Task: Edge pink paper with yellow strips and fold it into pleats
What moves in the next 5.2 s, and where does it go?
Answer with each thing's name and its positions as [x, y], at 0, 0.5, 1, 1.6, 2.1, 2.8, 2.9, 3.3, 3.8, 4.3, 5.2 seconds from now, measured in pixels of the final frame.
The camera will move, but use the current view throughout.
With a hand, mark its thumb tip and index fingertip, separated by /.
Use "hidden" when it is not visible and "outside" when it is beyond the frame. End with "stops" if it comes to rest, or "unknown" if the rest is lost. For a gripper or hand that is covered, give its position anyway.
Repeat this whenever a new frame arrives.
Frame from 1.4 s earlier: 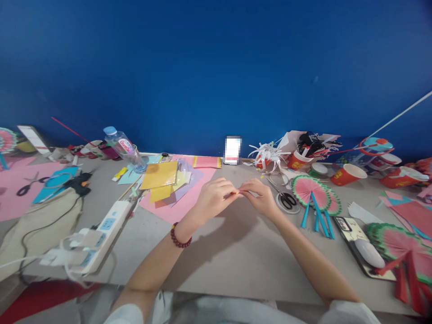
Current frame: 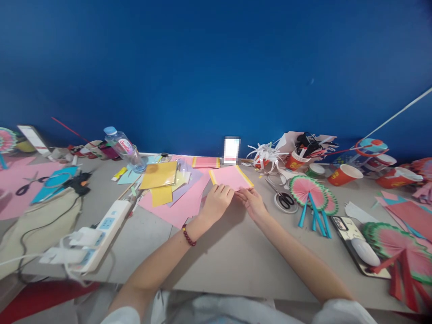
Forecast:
pink paper sheet with yellow edge strips: [230, 178] [229, 190] stops
left hand: [227, 193]/[230, 196] [221, 204]/[224, 207] [216, 206]/[220, 209] [218, 202]/[222, 205] [218, 202]/[221, 203] [216, 202]/[218, 206] [216, 202]/[217, 206] [215, 205]/[216, 209] [212, 206]/[216, 211] [221, 211]/[223, 204] [216, 204]/[217, 207]
right hand: [240, 187]/[245, 189] [248, 207]/[245, 203] [249, 207]/[246, 209] [248, 201]/[245, 203] [249, 203]/[244, 202] [249, 204]/[246, 205] stops

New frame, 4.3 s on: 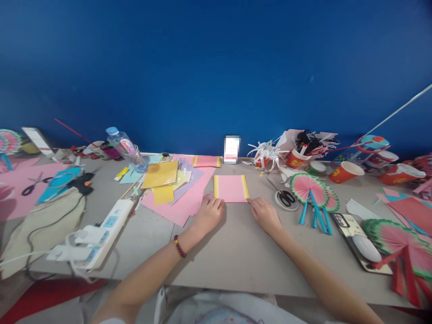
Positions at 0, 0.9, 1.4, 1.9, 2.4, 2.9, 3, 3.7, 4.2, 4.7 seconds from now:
pink paper sheet with yellow edge strips: [231, 188] [232, 188] [231, 188] [232, 188] [231, 189] [231, 188] [231, 188] [236, 192] [237, 207] [237, 231]
left hand: [222, 209]/[224, 203] [217, 203]/[218, 205] [218, 208]/[221, 208] [229, 218]/[227, 202] [229, 219]/[229, 201] [226, 218]/[226, 203] [225, 218]/[225, 206] [227, 212]/[227, 202] [226, 211]/[227, 205] [223, 214]/[236, 213]
right hand: [253, 205]/[247, 202] [251, 202]/[249, 204] [249, 209]/[246, 205] [243, 214]/[238, 202] [243, 215]/[237, 202] [246, 214]/[240, 204] [248, 214]/[241, 204] [245, 213]/[242, 214] [243, 213]/[234, 212] [241, 205]/[238, 202]

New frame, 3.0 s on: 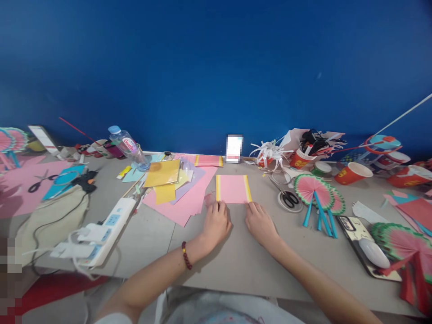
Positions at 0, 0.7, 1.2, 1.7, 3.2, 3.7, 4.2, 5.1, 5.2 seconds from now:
pink paper sheet with yellow edge strips: [233, 188] [238, 192] [239, 208] [239, 232] [232, 219] [234, 219] [233, 221] [243, 207] [243, 207]
left hand: [227, 218]/[227, 206] [229, 212]/[228, 202] [228, 212]/[229, 205] [225, 214]/[237, 213] [220, 198]/[219, 195] [219, 202]/[226, 199] [227, 204]/[228, 206] [241, 208]/[246, 208] [242, 209]/[248, 208]
right hand: [250, 214]/[243, 204] [247, 214]/[244, 214] [244, 214]/[236, 212] [243, 205]/[240, 203] [250, 200]/[251, 200] [250, 202]/[246, 199] [249, 203]/[247, 207] [248, 206]/[244, 206] [248, 206]/[243, 207]

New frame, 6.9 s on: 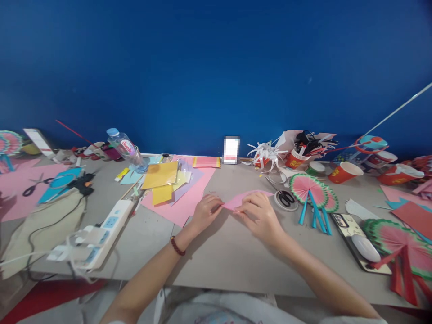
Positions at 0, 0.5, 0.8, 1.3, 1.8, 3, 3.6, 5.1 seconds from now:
pink paper sheet with yellow edge strips: [243, 200] [232, 191] [230, 193] [230, 193] [230, 193] [230, 192] stops
right hand: [238, 211]/[236, 213] [251, 205]/[245, 203] [247, 207]/[243, 208] [246, 203]/[243, 205] [244, 201]/[243, 203] [247, 200]/[245, 202] [247, 199]/[245, 201] [248, 203]/[245, 204]

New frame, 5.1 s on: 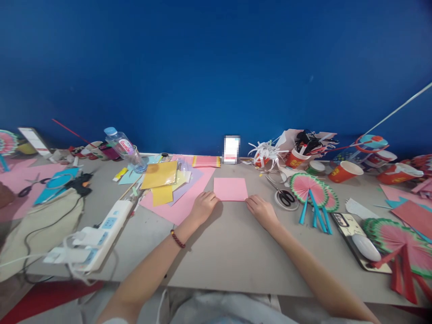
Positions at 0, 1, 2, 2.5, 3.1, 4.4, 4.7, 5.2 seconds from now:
pink paper sheet with yellow edge strips: [230, 189] [231, 189] [230, 189] [231, 189] [230, 189] [240, 180] stops
left hand: [216, 200]/[218, 204] [216, 205]/[220, 206] [230, 220]/[228, 201] [226, 216]/[228, 201] [232, 207]/[234, 202] [234, 184]/[240, 183] stops
right hand: [249, 203]/[246, 204] [249, 204]/[247, 206] [238, 215]/[234, 201] [241, 213]/[239, 201] [247, 201]/[243, 200] [245, 183]/[240, 183] [244, 183]/[240, 182] [244, 184]/[241, 186]

